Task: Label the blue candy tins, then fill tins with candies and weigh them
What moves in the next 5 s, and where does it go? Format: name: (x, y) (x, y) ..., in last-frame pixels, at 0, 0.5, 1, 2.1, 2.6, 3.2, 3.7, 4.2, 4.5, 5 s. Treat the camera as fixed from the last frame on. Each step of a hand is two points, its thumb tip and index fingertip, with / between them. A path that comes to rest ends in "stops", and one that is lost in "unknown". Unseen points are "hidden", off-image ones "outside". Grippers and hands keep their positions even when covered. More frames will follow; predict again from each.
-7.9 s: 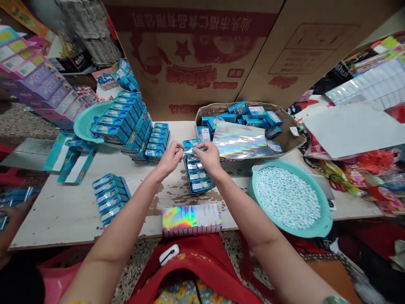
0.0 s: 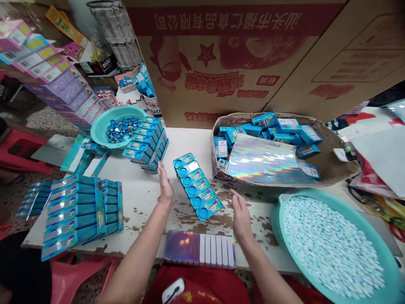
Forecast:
strip of holographic labels: (200, 249) (200, 249) (200, 249) (198, 248) (198, 249) (193, 261) (193, 261) (196, 252) stops
small holographic label: hidden hidden hidden hidden hidden (199, 254) (200, 217) (204, 215) stops
left hand: (166, 169)/(169, 162) (187, 173)/(206, 173) unknown
right hand: (232, 202)/(230, 197) (210, 185)/(200, 188) (226, 194)/(216, 193) (199, 253)/(194, 241) (199, 248)/(194, 235) (203, 256)/(205, 260) (207, 215)/(210, 216) (220, 234)/(223, 226) (191, 244)/(189, 233) (192, 240)/(191, 234)

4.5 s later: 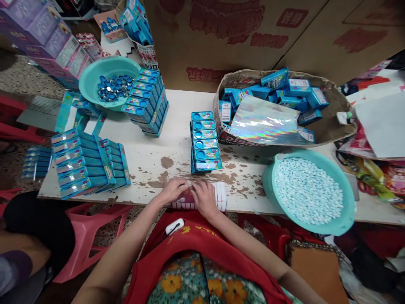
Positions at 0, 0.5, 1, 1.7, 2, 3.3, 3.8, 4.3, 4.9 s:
small holographic label: hidden hidden hidden (192, 198) (198, 187) (204, 153) stops
left hand: (189, 185)/(188, 190) (190, 185)/(189, 188) (190, 184)/(189, 188) (188, 180)/(188, 185) (194, 186)/(196, 187) (184, 185)/(184, 190) (184, 184)/(185, 187) stops
right hand: (193, 190)/(192, 182) (194, 188)/(193, 184) (198, 197)/(192, 185) (197, 197)/(195, 198) (203, 184)/(204, 186) (189, 193)/(186, 183) (191, 193)/(189, 186) (191, 185)/(187, 182) (189, 195)/(187, 182)

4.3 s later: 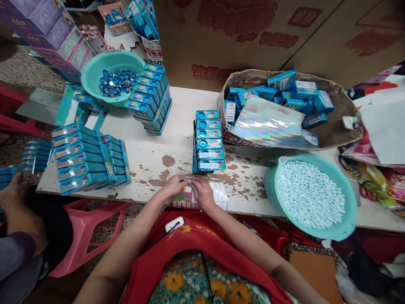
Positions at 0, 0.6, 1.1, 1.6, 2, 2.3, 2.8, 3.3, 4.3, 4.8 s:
small holographic label: hidden hidden hidden (197, 192) (205, 153) (206, 140) stops
left hand: (187, 182)/(186, 187) (188, 182)/(187, 186) (189, 183)/(187, 185) (188, 176)/(190, 175) (199, 154)/(194, 167) (199, 140)/(193, 149) (195, 152)/(196, 142) (184, 184)/(183, 188) (182, 181)/(181, 187) (183, 178)/(188, 176)
right hand: (193, 185)/(190, 182) (191, 195)/(190, 182) (192, 197)/(190, 185) (203, 192)/(203, 196) (212, 150)/(214, 156) (213, 139)/(216, 144) (214, 139)/(220, 138) (201, 192)/(201, 187) (187, 194)/(184, 187) (193, 187)/(194, 191)

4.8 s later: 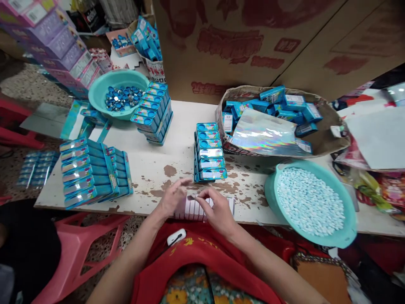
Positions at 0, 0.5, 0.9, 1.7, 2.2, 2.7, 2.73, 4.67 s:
small holographic label: (192, 198) (207, 142) stops
small holographic label: hidden hidden hidden hidden (196, 189) (205, 132) (204, 132) (207, 133)
left hand: (188, 187)/(191, 185) (200, 144)/(201, 142) (197, 149)/(196, 146) (182, 192)/(179, 198) (191, 189)/(192, 192) (199, 133)/(198, 131) (200, 134)/(199, 132) (177, 189)/(173, 196)
right hand: (198, 196)/(200, 200) (214, 141)/(216, 144) (218, 138)/(222, 137) (187, 207)/(181, 198) (202, 186)/(202, 189) (212, 131)/(215, 132) (212, 131)/(215, 132) (182, 204)/(182, 207)

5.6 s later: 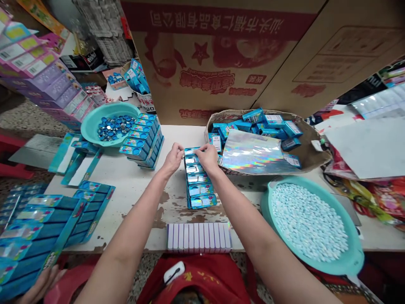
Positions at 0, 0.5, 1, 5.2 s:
tray of blue candy tins: (199, 177) (170, 193) (137, 213) (117, 238)
large holographic label sheet: (252, 153) (252, 153) (252, 153) (257, 110)
left hand: (184, 154)/(185, 152) (181, 168)/(182, 160) (134, 204)/(136, 195) (193, 129)/(190, 130)

